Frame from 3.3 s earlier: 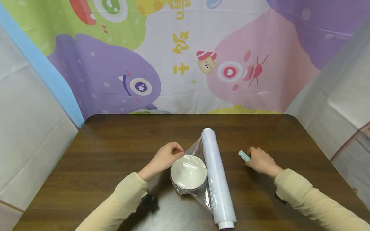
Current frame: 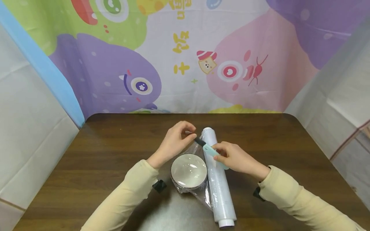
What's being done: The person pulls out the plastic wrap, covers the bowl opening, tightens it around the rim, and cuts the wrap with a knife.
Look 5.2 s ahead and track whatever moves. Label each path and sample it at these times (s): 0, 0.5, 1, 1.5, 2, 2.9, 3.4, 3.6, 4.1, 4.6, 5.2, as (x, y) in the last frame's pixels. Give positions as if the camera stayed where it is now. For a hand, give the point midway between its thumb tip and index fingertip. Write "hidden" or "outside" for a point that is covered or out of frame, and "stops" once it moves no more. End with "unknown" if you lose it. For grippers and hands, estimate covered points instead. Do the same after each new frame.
mint green folding knife: (208, 148) (211, 136) (208, 136) (209, 138) (203, 140) (208, 144) (206, 147) (208, 149) (208, 152) stops
left hand: (192, 131) (214, 166) (217, 174) (217, 175) (217, 174) (217, 176) (216, 176) (216, 176) (215, 176) (201, 159) (203, 153)
right hand: (209, 152) (210, 135) (207, 136) (210, 140) (205, 141) (209, 145) (205, 148) stops

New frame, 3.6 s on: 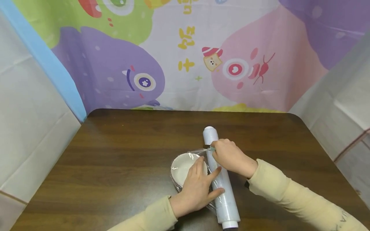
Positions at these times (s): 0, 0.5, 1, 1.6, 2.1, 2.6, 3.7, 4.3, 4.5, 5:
mint green folding knife: (212, 148) (211, 151) (210, 153) (211, 152) (211, 157) (206, 159) (216, 175) (220, 186) (216, 184) (222, 199)
left hand: (218, 175) (218, 175) (205, 157) (206, 151) stops
right hand: (210, 148) (209, 149) (210, 151) (209, 149) (212, 157) (207, 159) (217, 173) (219, 182) (215, 178) (223, 194)

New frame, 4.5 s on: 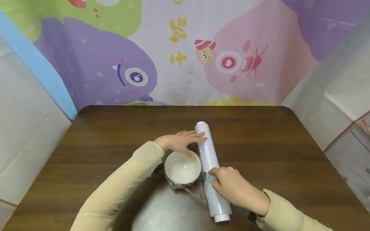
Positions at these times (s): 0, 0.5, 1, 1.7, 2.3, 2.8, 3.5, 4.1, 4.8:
mint green folding knife: (211, 178) (217, 193) (217, 194) (225, 211) (236, 191) (245, 175) (257, 152) (252, 159) (252, 162)
right hand: (209, 173) (217, 188) (216, 190) (225, 209) unknown

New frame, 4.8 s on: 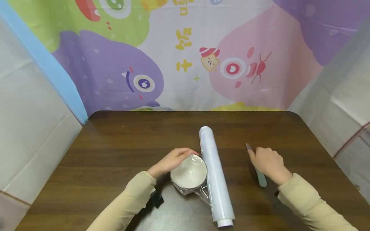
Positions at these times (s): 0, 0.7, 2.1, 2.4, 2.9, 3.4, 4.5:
roll of plastic wrap: (215, 174) (215, 174) (215, 174) (215, 174) (215, 174) (215, 174) (223, 174)
white bowl with dark rim: (188, 173) (187, 174) (181, 165) (183, 164) (184, 165) (184, 165) (181, 164)
left hand: (193, 152) (185, 149) (174, 146) (173, 146) (173, 147) (171, 146) (206, 146)
right hand: (245, 156) (186, 144) (193, 154) (194, 155) (192, 156) (193, 155) (237, 137)

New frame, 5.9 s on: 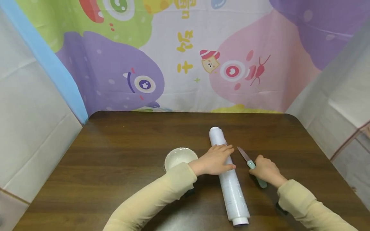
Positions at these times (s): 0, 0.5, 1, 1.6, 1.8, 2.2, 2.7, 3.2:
mint green folding knife: (251, 166) (248, 155) (241, 149) (238, 149) (238, 144) (239, 143) (231, 147) (230, 146)
left hand: (230, 155) (235, 150) (228, 142) (224, 142) (225, 138) (224, 136) (223, 139) (222, 141)
right hand: (249, 166) (245, 156) (242, 149) (238, 149) (238, 146) (235, 141) (229, 142) (227, 141)

